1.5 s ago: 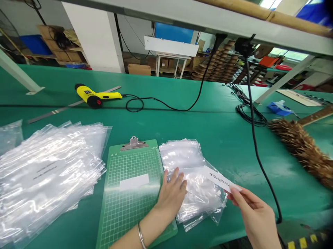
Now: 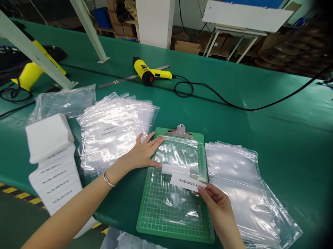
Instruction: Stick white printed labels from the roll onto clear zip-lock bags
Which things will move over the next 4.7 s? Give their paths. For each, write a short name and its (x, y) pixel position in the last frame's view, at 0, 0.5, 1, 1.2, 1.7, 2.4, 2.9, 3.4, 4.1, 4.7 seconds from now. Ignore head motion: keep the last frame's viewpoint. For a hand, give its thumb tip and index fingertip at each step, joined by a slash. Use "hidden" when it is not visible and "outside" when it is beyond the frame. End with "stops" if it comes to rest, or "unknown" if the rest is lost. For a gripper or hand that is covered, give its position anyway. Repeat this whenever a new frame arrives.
clear zip-lock bag: (178, 181) (179, 178) (180, 177) (181, 177) (181, 176) (179, 174) (180, 174) (179, 173) (179, 173) (176, 174)
white printed label: (187, 183) (189, 180) (191, 179) (192, 178) (194, 177) (179, 171) (181, 173) (178, 172) stops
right hand: (198, 187)/(195, 183) (199, 183)/(198, 179) (199, 184)/(200, 180) (200, 183)/(201, 180) (201, 182)/(204, 180) (184, 172)/(186, 174) (185, 172)/(188, 174) (183, 170)/(184, 172) stops

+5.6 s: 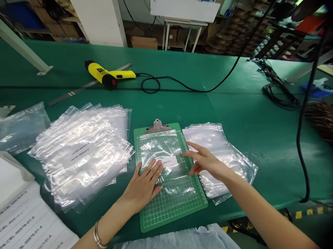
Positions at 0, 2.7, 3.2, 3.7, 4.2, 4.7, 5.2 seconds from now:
clear zip-lock bag: (165, 165) (99, 151) stops
white printed label: (166, 162) (97, 148) stops
strip of white labels: (27, 220) (27, 220) outside outside outside outside outside
left hand: (162, 185)/(165, 166) outside outside outside outside outside outside

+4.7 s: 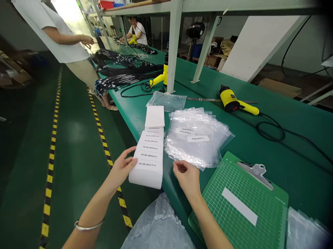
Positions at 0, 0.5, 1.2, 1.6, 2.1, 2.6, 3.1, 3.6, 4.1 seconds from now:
strip of white labels: (149, 154) (149, 154) (147, 150) (147, 149) (145, 154) (149, 138) stops
clear zip-lock bag: hidden hidden hidden hidden hidden outside outside outside (276, 230)
white printed label: (147, 165) (147, 163) (149, 166) (149, 166) (144, 156) (180, 171) outside outside outside
left hand: (139, 157)/(135, 147) (138, 156)/(136, 148) (153, 166)/(156, 162) (153, 166)/(156, 165) (137, 151)/(138, 152) unknown
right hand: (173, 164)/(172, 165) (163, 166)/(162, 166) (153, 170)/(147, 166) (154, 170)/(146, 168) (153, 172)/(149, 171) (196, 188)/(183, 173) unknown

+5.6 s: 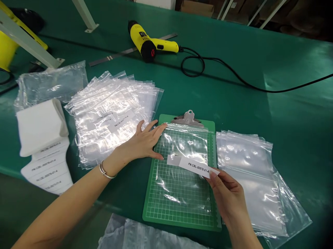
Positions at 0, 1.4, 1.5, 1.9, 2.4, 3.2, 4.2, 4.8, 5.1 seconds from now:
white printed label: (198, 167) (196, 166) (192, 164) (188, 160) (184, 161) stops
right hand: (211, 171)/(210, 169) (208, 169)/(210, 168) (205, 166)/(206, 166) (198, 162)/(196, 161) (193, 162)/(192, 163) stops

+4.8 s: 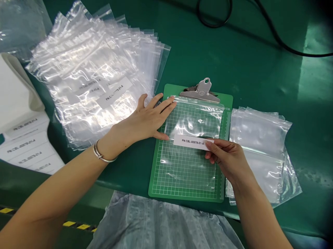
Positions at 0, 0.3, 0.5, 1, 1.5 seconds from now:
left hand: (170, 135)/(178, 103) (171, 135)/(179, 103) (169, 135)/(178, 102) (174, 138)/(185, 112) (181, 165)/(193, 144)
right hand: (204, 142)/(202, 143) (204, 142)/(201, 143) (202, 141)/(199, 141) (201, 140)/(197, 140) (223, 130)/(213, 136)

